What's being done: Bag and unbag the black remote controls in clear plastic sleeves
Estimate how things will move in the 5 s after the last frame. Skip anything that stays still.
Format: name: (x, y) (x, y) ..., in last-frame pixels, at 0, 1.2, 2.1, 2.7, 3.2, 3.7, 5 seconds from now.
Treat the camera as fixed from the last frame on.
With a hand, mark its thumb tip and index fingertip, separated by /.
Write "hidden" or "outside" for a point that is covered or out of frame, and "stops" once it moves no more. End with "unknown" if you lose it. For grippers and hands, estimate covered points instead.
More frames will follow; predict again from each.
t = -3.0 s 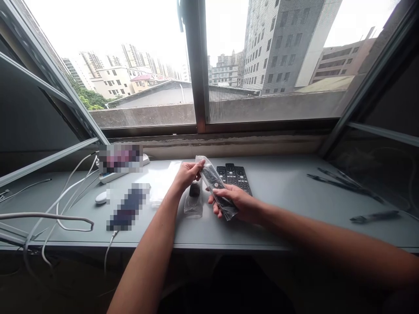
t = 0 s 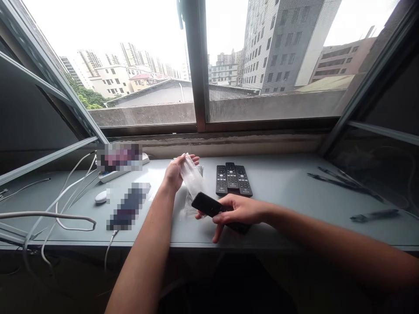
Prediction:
black remote control: (221, 213) (218, 200) (222, 182) (218, 181) (221, 181) (217, 186) (208, 190)
clear plastic sleeve: (192, 179) (170, 176) (164, 182) stops
clear plastic sleeve: (193, 195) (193, 195) (193, 195) (193, 195) (193, 195) (193, 195) (198, 184)
left hand: (186, 154)/(193, 156) (182, 167)/(168, 163) (201, 166)/(201, 159) (201, 167)/(202, 164) (201, 167)/(202, 164) (206, 171)/(214, 160) (198, 165)/(188, 155)
right hand: (214, 222)/(199, 220) (209, 203)/(198, 199) (224, 173)/(213, 178) (217, 186)/(215, 178) (216, 190)/(215, 182) (216, 182)/(210, 172) (212, 189)/(210, 191)

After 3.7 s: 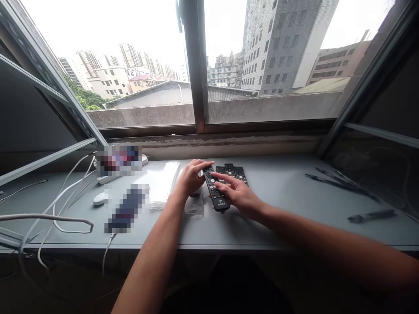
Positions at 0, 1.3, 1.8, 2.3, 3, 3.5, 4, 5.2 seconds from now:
black remote control: (216, 188) (209, 182) stops
black remote control: (194, 191) (196, 183) (213, 181) (217, 192) (219, 192) (221, 192) (223, 193) (238, 193)
clear plastic sleeve: (194, 197) (197, 185) (214, 185) (218, 195) (219, 194) (219, 191) (216, 183) (196, 170)
left hand: (205, 172)/(214, 161) (197, 166)/(188, 156) (211, 164)/(196, 149) (204, 158)/(206, 166) (205, 158)/(215, 169) (209, 161)/(216, 171) (210, 164)/(209, 176) (189, 157)/(193, 158)
right hand: (215, 183)/(210, 173) (212, 190)/(209, 192) (212, 187)/(210, 186) (210, 194)/(214, 197) (211, 192)/(215, 195) (212, 191)/(215, 194) (212, 190)/(215, 196) (221, 178)/(215, 174)

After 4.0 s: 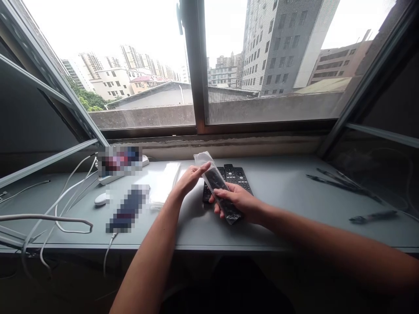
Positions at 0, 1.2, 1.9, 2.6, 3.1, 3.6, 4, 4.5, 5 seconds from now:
black remote control: (223, 194) (236, 194) (232, 222) (232, 216) (230, 216) (228, 209) (224, 194) (222, 188) (223, 184)
clear plastic sleeve: (216, 184) (196, 171) (194, 187) (179, 172) (170, 178) (170, 176) (167, 179) (163, 184) (163, 184)
left hand: (210, 165)/(209, 176) (189, 158)/(194, 159) (184, 157)/(193, 158) (177, 163)/(172, 153) (177, 172)/(165, 171) (177, 176)/(163, 163) (176, 171)/(165, 163) (200, 169)/(202, 162) (196, 169)/(196, 164)
right hand: (213, 190)/(215, 197) (221, 179)/(215, 174) (212, 225)/(198, 223) (209, 210)/(201, 210) (208, 210)/(202, 212) (211, 190)/(202, 199) (221, 177)/(211, 182) (222, 177)/(212, 181) (216, 189)/(212, 182)

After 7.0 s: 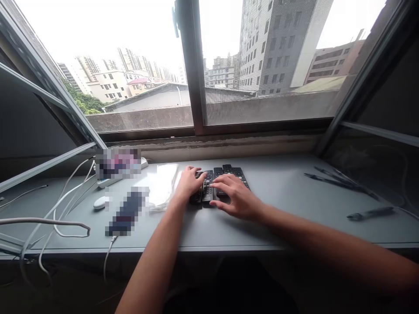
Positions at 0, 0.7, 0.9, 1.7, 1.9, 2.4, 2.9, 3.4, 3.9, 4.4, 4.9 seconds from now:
clear plastic sleeve: (162, 186) (162, 186) (162, 186) (162, 186) (162, 186) (162, 186) (162, 186) (162, 185) (162, 181) (198, 166) (201, 169)
left hand: (205, 173)/(201, 170) (212, 176)/(214, 173) (212, 176)/(214, 173) (215, 178)/(216, 174) (215, 177)/(217, 175) (185, 173)/(177, 167) (183, 173)/(172, 174) (182, 172)/(173, 172) (181, 169)/(174, 162) (196, 156)/(185, 145) (194, 158)/(189, 148)
right hand: (212, 203)/(211, 188) (215, 200)/(215, 183) (215, 201)/(214, 184) (213, 199)/(217, 181) (213, 199)/(217, 182) (212, 197)/(215, 181) (214, 197)/(215, 183) (215, 195)/(214, 183) (215, 195)/(215, 183) (211, 204)/(201, 187) (212, 193)/(211, 189)

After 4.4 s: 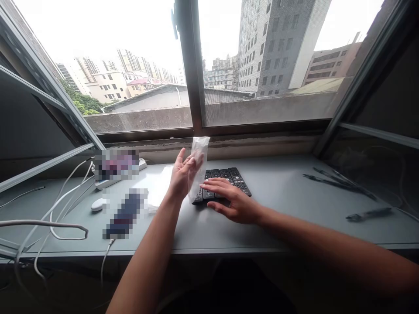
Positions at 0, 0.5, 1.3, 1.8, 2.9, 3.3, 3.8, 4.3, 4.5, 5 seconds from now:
clear plastic sleeve: (197, 167) (200, 171) (188, 166) (190, 169) (193, 171) (194, 172) (199, 174) (197, 172) (195, 172) (191, 174)
left hand: (195, 158)/(184, 146) (193, 160)/(188, 149) (200, 161)/(204, 162) (203, 164)/(206, 162) (206, 167)/(207, 167) (208, 169)/(210, 170) (206, 166)/(215, 171) (193, 159)/(201, 159) (184, 156)/(188, 157) (182, 157)/(181, 160)
right hand: (210, 206)/(200, 189) (211, 195)/(210, 191) (221, 185)/(212, 177) (219, 188)/(209, 174) (218, 189)/(210, 175) (218, 190)/(209, 178) (214, 197)/(206, 183) (211, 203)/(204, 183) (211, 206)/(203, 185) (211, 210)/(202, 181)

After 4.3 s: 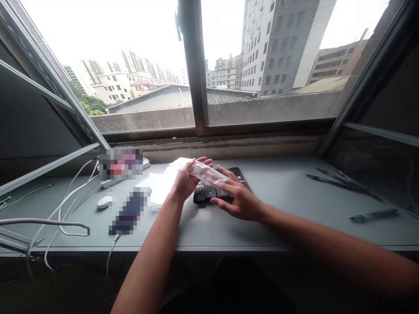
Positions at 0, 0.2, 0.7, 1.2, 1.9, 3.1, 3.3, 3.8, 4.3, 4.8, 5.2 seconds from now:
black remote control: (241, 179) (241, 179) (241, 179) (241, 179) (240, 181) (230, 173) (231, 173) (232, 175) (229, 165) (232, 166) (232, 169)
clear plastic sleeve: (200, 171) (197, 171) (195, 173) (190, 174) (185, 165) (183, 163) (184, 164) stops
left hand: (196, 159)/(203, 158) (187, 156)/(191, 157) (185, 156)/(184, 159) (171, 155)/(174, 159) (180, 157)/(181, 158) (174, 158)/(175, 161) (175, 158)/(176, 161) stops
right hand: (213, 201)/(206, 182) (214, 204)/(206, 184) (213, 209)/(205, 180) (214, 211)/(204, 182) (231, 175)/(226, 166) (232, 167)/(222, 171) (230, 166)/(222, 170) (232, 168)/(222, 171) (229, 158)/(220, 160) (233, 160)/(223, 161) (234, 161)/(225, 163)

